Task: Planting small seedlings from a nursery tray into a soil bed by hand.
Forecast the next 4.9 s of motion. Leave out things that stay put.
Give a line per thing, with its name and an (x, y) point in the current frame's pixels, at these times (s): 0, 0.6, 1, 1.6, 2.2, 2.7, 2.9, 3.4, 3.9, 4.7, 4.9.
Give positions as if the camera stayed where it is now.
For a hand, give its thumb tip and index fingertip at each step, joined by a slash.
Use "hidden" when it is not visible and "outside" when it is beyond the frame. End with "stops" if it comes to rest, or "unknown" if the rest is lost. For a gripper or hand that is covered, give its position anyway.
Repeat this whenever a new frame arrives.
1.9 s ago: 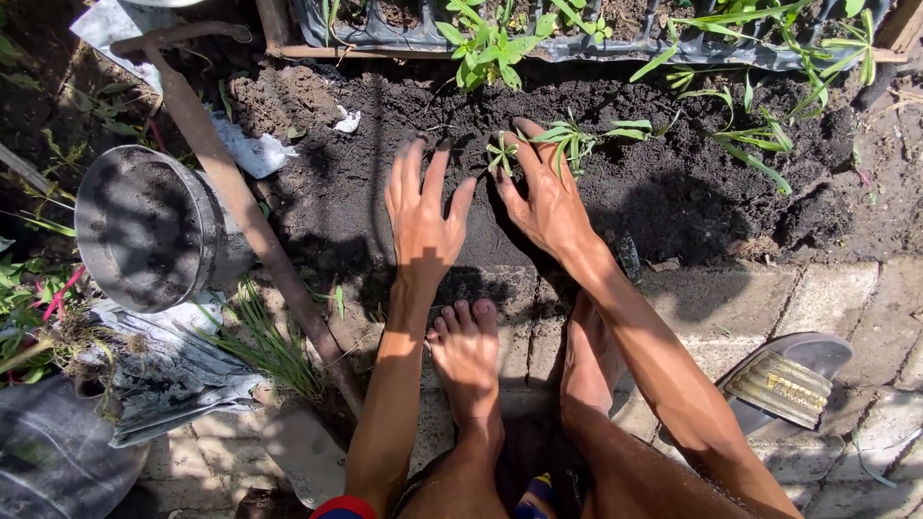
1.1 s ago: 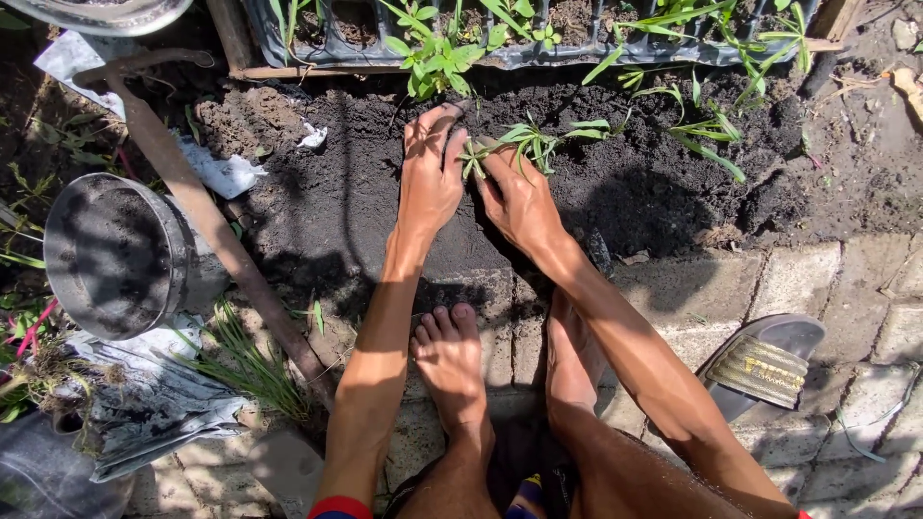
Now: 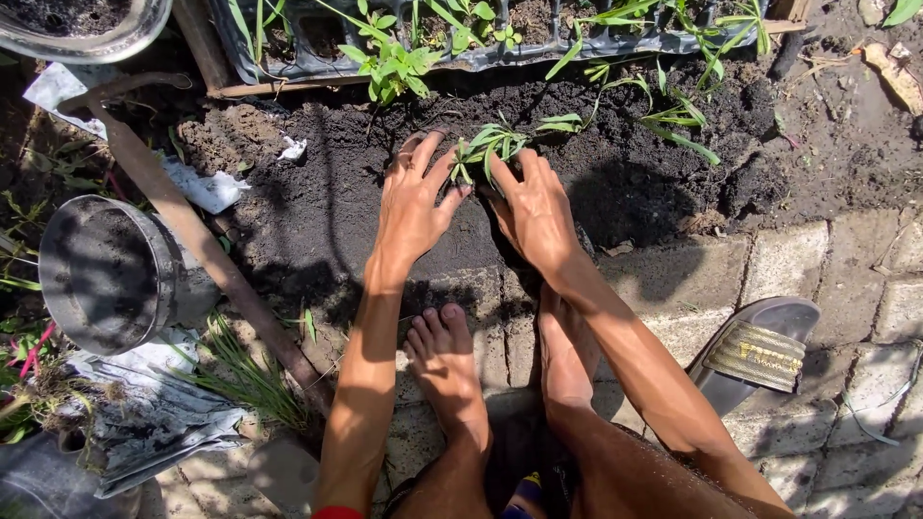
left hand: (465, 191)/(461, 147) (478, 192)/(451, 145) (490, 207)/(461, 163) (459, 210)/(447, 178) (404, 210)/(396, 195) (335, 167)/(363, 159) (307, 172)/(315, 170) (380, 170)/(404, 154) (419, 210)/(419, 179) (432, 211)/(428, 192) (441, 193)/(436, 167)
right hand: (518, 185)/(505, 156) (527, 184)/(509, 167) (530, 194)/(520, 149) (496, 201)/(502, 164) (479, 187)/(464, 172) (474, 189)/(454, 174) (478, 191)/(460, 171) (486, 188)/(469, 170) (489, 191)/(469, 170) (463, 183)/(448, 165) (474, 198)/(462, 170)

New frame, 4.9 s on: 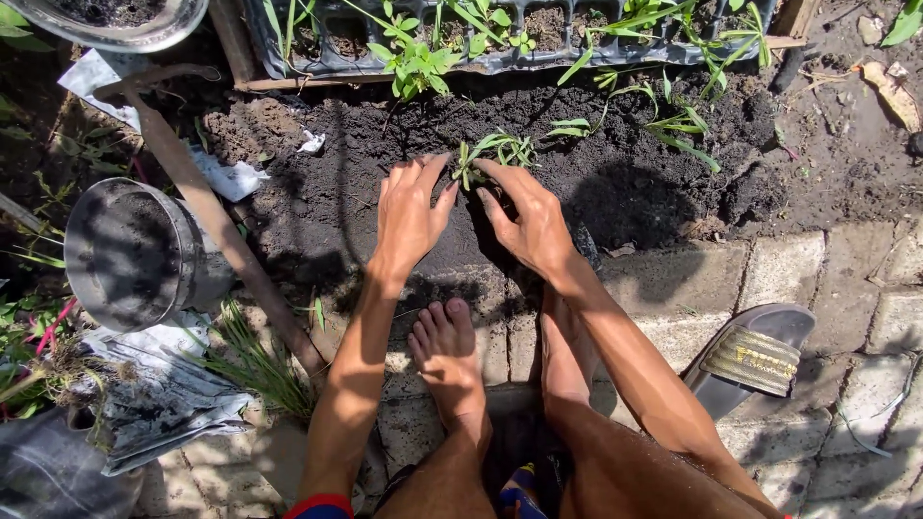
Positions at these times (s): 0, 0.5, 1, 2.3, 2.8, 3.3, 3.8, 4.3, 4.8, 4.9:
small yellow-green seedling: (464, 166) (466, 163) (456, 167) (460, 171) (452, 179) (492, 181) (481, 152) (433, 145) (376, 38) (376, 38)
left hand: (452, 188)/(449, 163) (462, 171)/(469, 165) (458, 177)/(456, 177) (421, 168)/(436, 153) (426, 197)/(444, 180) (427, 136)/(461, 126) (427, 197)/(444, 159) (351, 156)/(373, 161) (427, 210)/(428, 202) (439, 207)/(450, 192)
right hand: (485, 192)/(474, 165) (489, 179)/(476, 163) (489, 189)/(478, 168) (471, 181)/(464, 134) (473, 199)/(464, 175) (538, 180)/(508, 171) (489, 176)/(488, 171) (446, 161)/(448, 170) (448, 178)/(444, 169) (486, 186)/(490, 175)

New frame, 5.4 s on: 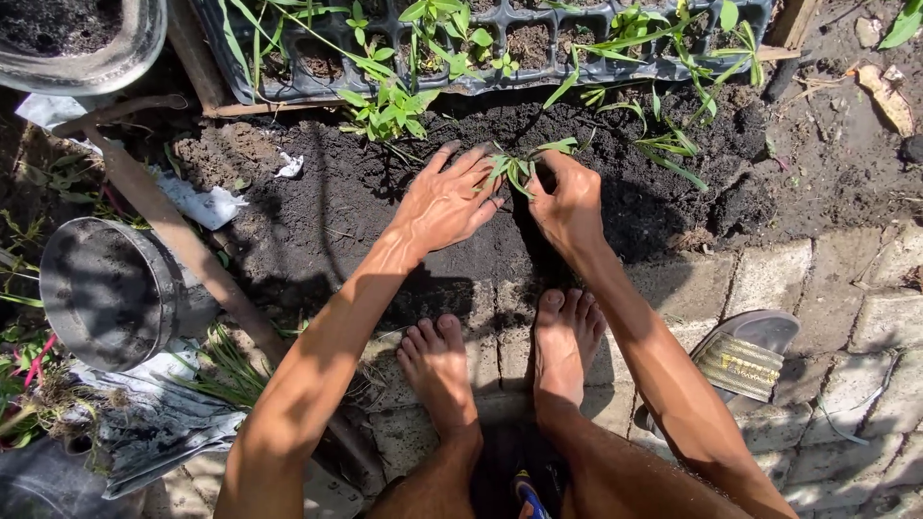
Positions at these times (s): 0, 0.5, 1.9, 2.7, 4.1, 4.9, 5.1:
bushy narrow-leaved seedling: (509, 169) (492, 174) (359, 169) stops
small seedling with flat leaves: (558, 146) (558, 146) (558, 146) (558, 146) (584, 146) (563, 154) (568, 146)
left hand: (503, 205)/(500, 183) (474, 214)/(480, 192) (418, 225)/(418, 222) (459, 211)/(467, 190) (552, 197)/(552, 180) (534, 196)/(541, 181) (508, 204)/(508, 187)
right hand: (533, 180)/(527, 177) (524, 178)/(521, 169) (402, 162)/(409, 144) (503, 197)/(508, 185) (576, 183)/(578, 159) (579, 177)/(571, 160) (582, 175)/(570, 158)

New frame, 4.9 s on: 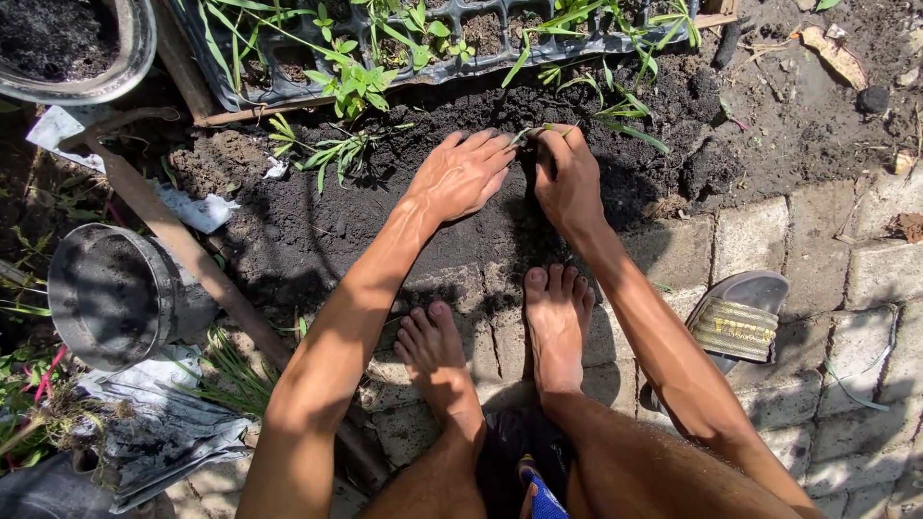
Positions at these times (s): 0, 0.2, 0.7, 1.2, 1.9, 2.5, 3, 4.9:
small seedling with flat leaves: (531, 134) (534, 127) (532, 139) (530, 140) (532, 136) (536, 148) (531, 151) (381, 136)
left hand: (504, 172)/(511, 159) (482, 183)/(482, 171) (402, 213)/(406, 197) (417, 219)/(426, 194) (410, 219)/(416, 198) (495, 162)/(532, 133) (465, 184)/(493, 165) (419, 197)/(422, 185)
right hand: (545, 150)/(535, 133) (548, 147)/(534, 131) (546, 155)/(534, 133) (548, 155)/(535, 132) (553, 149)/(541, 131) (556, 151)/(550, 124) (559, 158)/(552, 125) (462, 194)/(436, 152)

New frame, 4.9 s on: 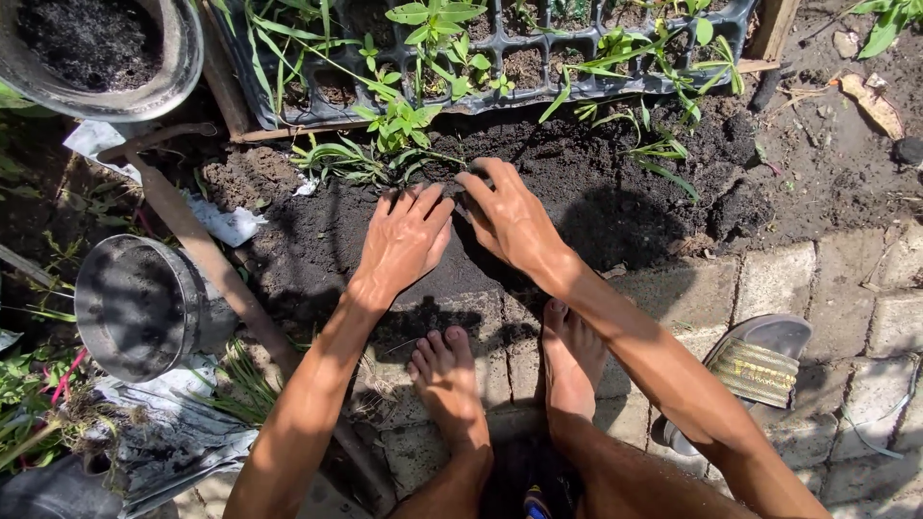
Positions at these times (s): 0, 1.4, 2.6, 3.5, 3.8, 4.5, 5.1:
long-leaved seedling: (659, 153) (628, 141) (626, 143) (538, 131) (452, 143) (421, 134) (424, 140)
left hand: (444, 222)/(448, 209) (571, 198)/(574, 188) (573, 196)/(569, 185) (370, 229)/(409, 229) (359, 216)/(390, 197) (396, 195)/(392, 184) (390, 206)/(394, 185)
right hand: (487, 220)/(465, 179) (588, 165)/(596, 171) (614, 171)/(618, 166) (534, 175)/(536, 166) (489, 179)/(479, 158) (449, 161)/(440, 150) (469, 176)/(461, 143)

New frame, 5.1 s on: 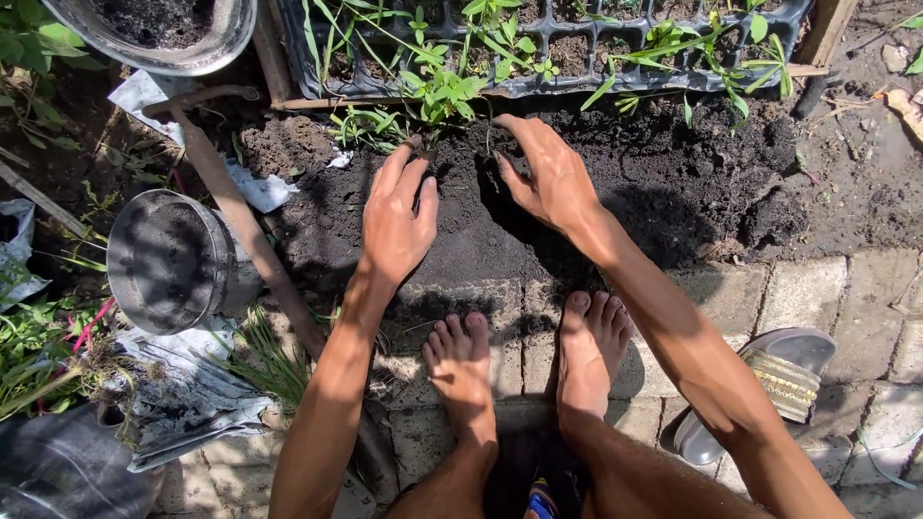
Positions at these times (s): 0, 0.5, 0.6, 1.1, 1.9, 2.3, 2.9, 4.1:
long-leaved seedling: (464, 115) (464, 115) (464, 115) (464, 115) (464, 115) (450, 121) (469, 167) (471, 168)
left hand: (426, 180)/(432, 160) (470, 223)/(482, 197) (489, 222)/(498, 196) (461, 215)/(442, 207) (399, 200)/(425, 191) (441, 227)/(406, 171) (432, 204)/(412, 188) (460, 196)/(457, 170)
right hand: (505, 160)/(500, 125) (558, 196)/(566, 172) (560, 201)/(565, 177) (568, 207)/(573, 185) (493, 144)/(482, 116) (488, 123)/(475, 133) (464, 198)/(464, 192) (468, 215)/(468, 186)

